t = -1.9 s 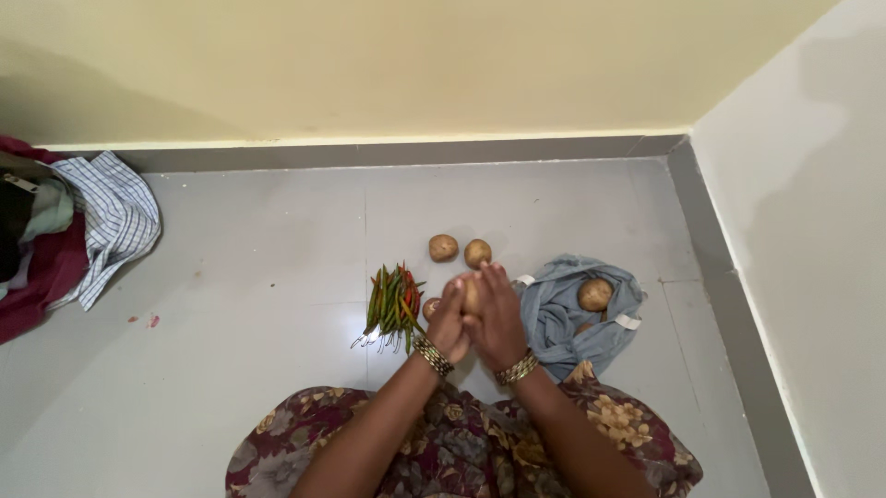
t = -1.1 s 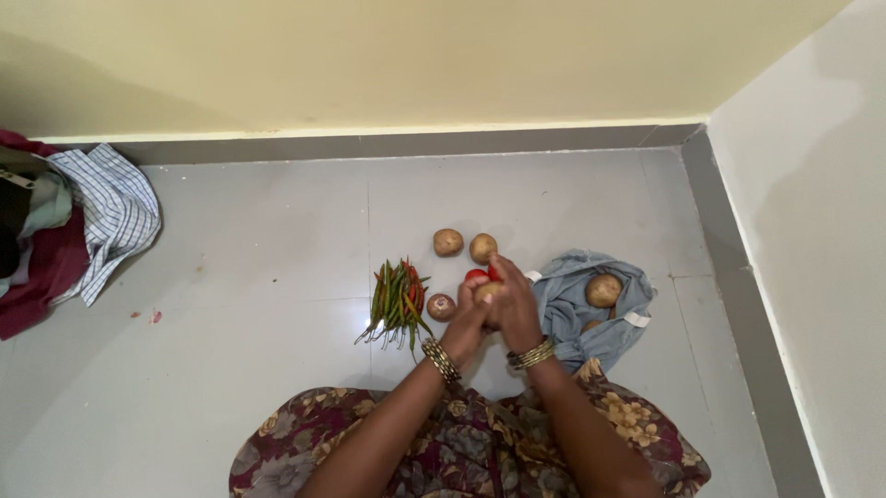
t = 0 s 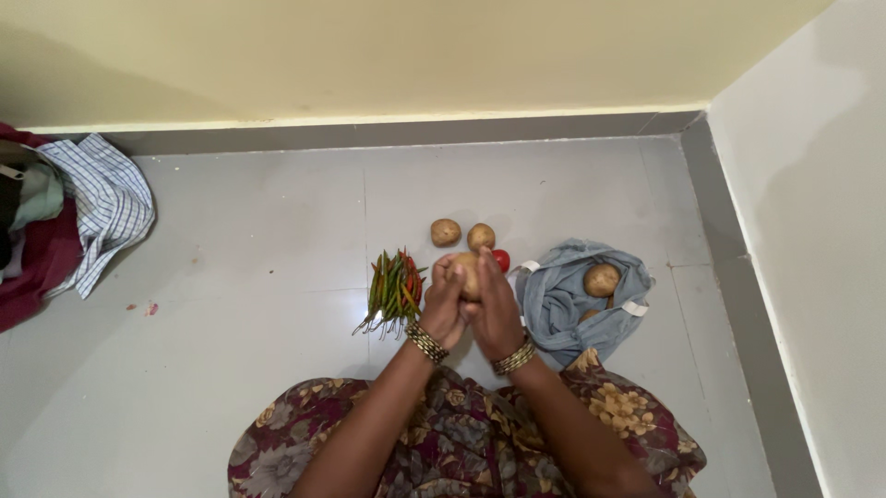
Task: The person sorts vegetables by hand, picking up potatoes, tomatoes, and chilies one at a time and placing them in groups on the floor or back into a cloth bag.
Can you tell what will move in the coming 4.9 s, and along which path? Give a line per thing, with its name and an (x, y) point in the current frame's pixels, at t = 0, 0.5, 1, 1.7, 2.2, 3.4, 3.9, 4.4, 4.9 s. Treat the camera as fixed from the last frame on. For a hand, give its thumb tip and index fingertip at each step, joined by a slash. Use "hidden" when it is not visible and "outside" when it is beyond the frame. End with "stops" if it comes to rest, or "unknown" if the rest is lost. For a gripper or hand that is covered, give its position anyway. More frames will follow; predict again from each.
large light brown potato: (467, 275) (478, 285) (469, 277) (484, 288) (458, 266) (450, 267) (493, 291) (459, 266) (494, 297)
left hand: (458, 261)/(463, 258) (481, 272)/(487, 266) (460, 260)/(466, 257) (473, 270)/(469, 263) (443, 250)/(456, 253) (426, 251)/(444, 251) (488, 281)/(490, 268) (434, 252)/(453, 243) (486, 279)/(495, 269)
right hand: (473, 305)/(481, 258) (487, 291)/(492, 249) (477, 300)/(482, 253) (478, 282)/(488, 259) (453, 318)/(459, 272) (446, 324)/(447, 285) (530, 271)/(490, 265) (449, 328)/(450, 284) (511, 264)/(492, 248)

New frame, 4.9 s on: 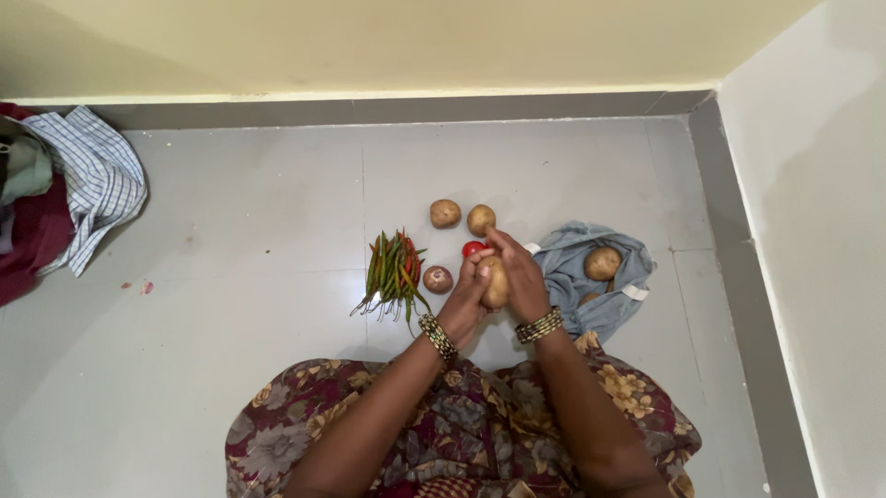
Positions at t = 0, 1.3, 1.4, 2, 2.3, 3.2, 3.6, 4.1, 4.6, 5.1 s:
large light brown potato: (493, 281) (476, 271) (476, 268) (456, 252) (479, 273) (481, 273) (468, 260) (478, 269) (483, 275) (466, 258)
left hand: (485, 263)/(494, 253) (470, 256)/(468, 244) (473, 258)/(471, 242) (436, 234)/(458, 246) (470, 254)/(484, 250) (482, 260)/(481, 248) (449, 241)/(473, 241) (466, 250)/(479, 243) (480, 261)/(478, 254) (459, 250)/(468, 239)
right hand: (511, 248)/(492, 231) (486, 265)/(489, 246) (495, 257)/(485, 242) (448, 320)/(451, 267) (506, 266)/(487, 232) (503, 266)/(483, 241) (466, 283)/(477, 243) (474, 285)/(474, 252) (506, 252)/(479, 250) (468, 281)/(468, 246)

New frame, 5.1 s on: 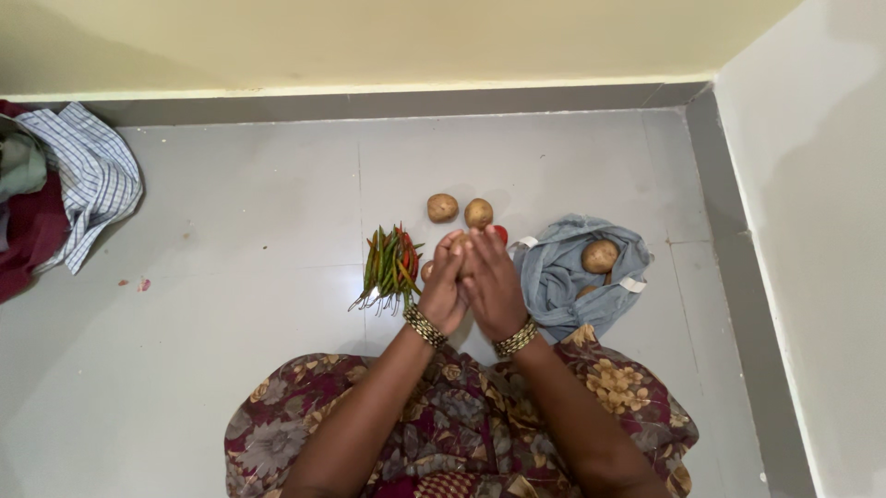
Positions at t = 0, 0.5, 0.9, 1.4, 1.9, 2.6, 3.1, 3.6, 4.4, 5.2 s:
large light brown potato: (465, 252) (478, 263) (463, 247) (494, 268) (460, 244) (482, 264) (469, 255) (481, 264) (494, 278) hidden
left hand: (459, 243)/(467, 232) (476, 253)/(482, 239) (444, 238)/(456, 230) (487, 258)/(489, 247) (436, 231)/(458, 225) (468, 246)/(483, 238) (457, 242)/(473, 231) (474, 248)/(480, 239) (488, 266)/(493, 252) (465, 250)/(480, 243)
right hand: (468, 274)/(468, 239) (491, 257)/(484, 233) (456, 281)/(454, 255) (529, 242)/(490, 242) (450, 307)/(451, 258) (503, 257)/(485, 229) (472, 269)/(476, 226) (497, 254)/(478, 231) (511, 234)/(482, 230) (473, 258)/(468, 241)

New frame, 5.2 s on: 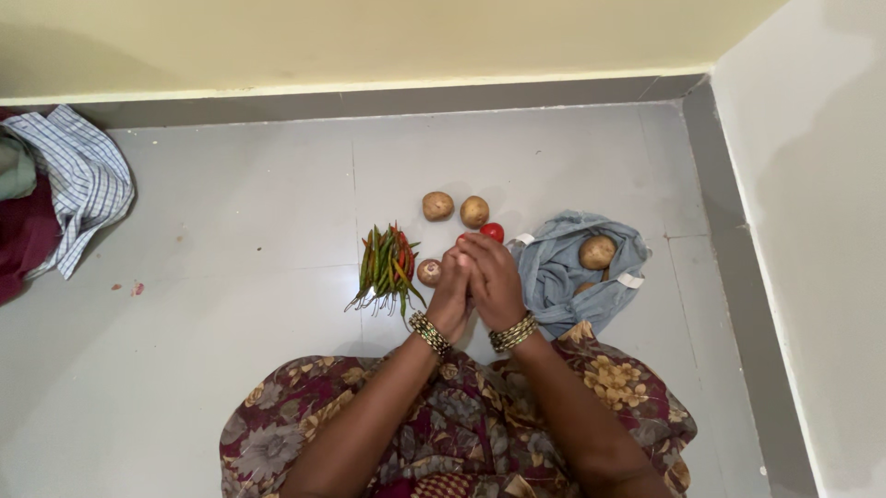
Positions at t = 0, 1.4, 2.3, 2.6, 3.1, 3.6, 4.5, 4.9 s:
large light brown potato: hidden (470, 272) (483, 257) (505, 277) (534, 292) (461, 238) (482, 250) (445, 230)
left hand: (460, 252)/(474, 244) (465, 250)/(474, 246) (475, 241)/(467, 235) (512, 246)/(485, 230) (548, 296)/(521, 255) (443, 214)/(450, 201) (479, 239)/(478, 225) (422, 214)/(437, 209)
right hand: (467, 260)/(463, 243) (485, 252)/(467, 239) (497, 222)/(480, 226) (532, 250)/(511, 253) (577, 257)/(553, 256) (463, 316)/(459, 285) (511, 226)/(491, 201) (436, 293)/(439, 243)

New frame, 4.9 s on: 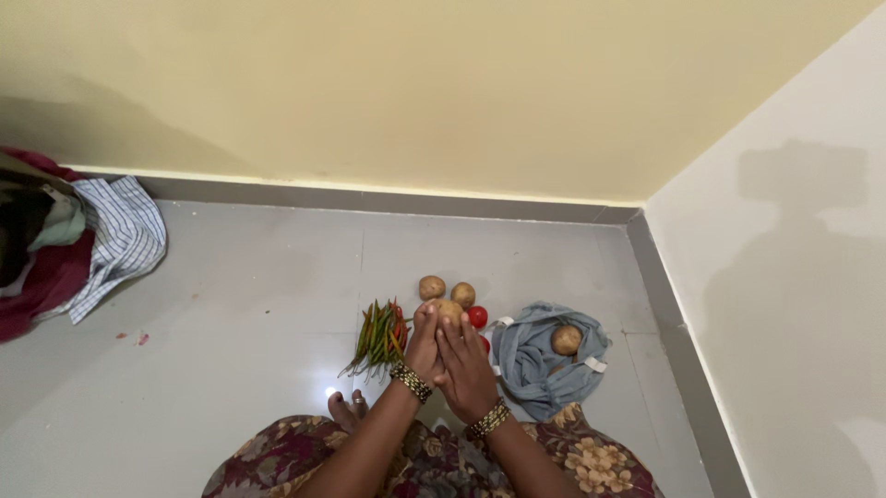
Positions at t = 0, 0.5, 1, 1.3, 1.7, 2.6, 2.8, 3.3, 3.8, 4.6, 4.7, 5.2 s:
large light brown potato: (447, 318) (466, 332) (444, 313) (463, 338) (449, 319) (461, 333) (445, 318) (454, 325) (452, 321) (448, 323) (440, 315) (465, 343)
left hand: (428, 303)/(439, 300) (463, 321)/(466, 310) (427, 301)/(441, 297) (461, 317)/(469, 313) (452, 310)/(449, 300) (459, 319)/(452, 312) (432, 304)/(439, 300) (450, 314)/(457, 301) (444, 309)/(452, 301) (446, 308)/(444, 301) (434, 303)/(435, 295) (476, 333)/(466, 323)
right hand: (437, 374)/(442, 329) (479, 327)/(482, 297) (433, 364)/(439, 320) (473, 321)/(463, 304) (456, 338)/(463, 301) (480, 323)/(466, 305) (440, 353)/(447, 309) (457, 350)/(460, 304) (449, 335)/(452, 308) (451, 350)/(464, 304) (436, 358)/(451, 314) (488, 320)/(462, 312)

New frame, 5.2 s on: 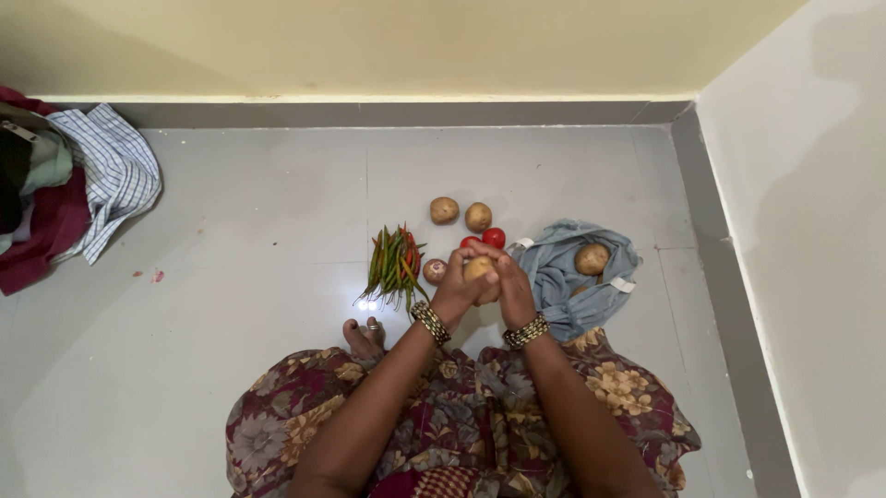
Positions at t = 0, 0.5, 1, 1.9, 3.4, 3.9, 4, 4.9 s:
large light brown potato: (480, 278) (466, 263) (482, 284) (473, 267) (454, 246) (489, 278) (483, 273) (490, 273)
left hand: (492, 267)/(480, 256) (458, 244)/(461, 241) (489, 267)/(482, 255) (479, 259)/(474, 242) (435, 233)/(454, 232) (488, 266)/(491, 255) (481, 258)/(486, 250) (472, 257)/(484, 253)
right hand: (504, 253)/(475, 246) (478, 271)/(481, 246) (497, 255)/(472, 249) (486, 274)/(488, 227) (443, 311)/(445, 261) (512, 251)/(492, 235) (499, 262)/(488, 235) (526, 251)/(485, 245)

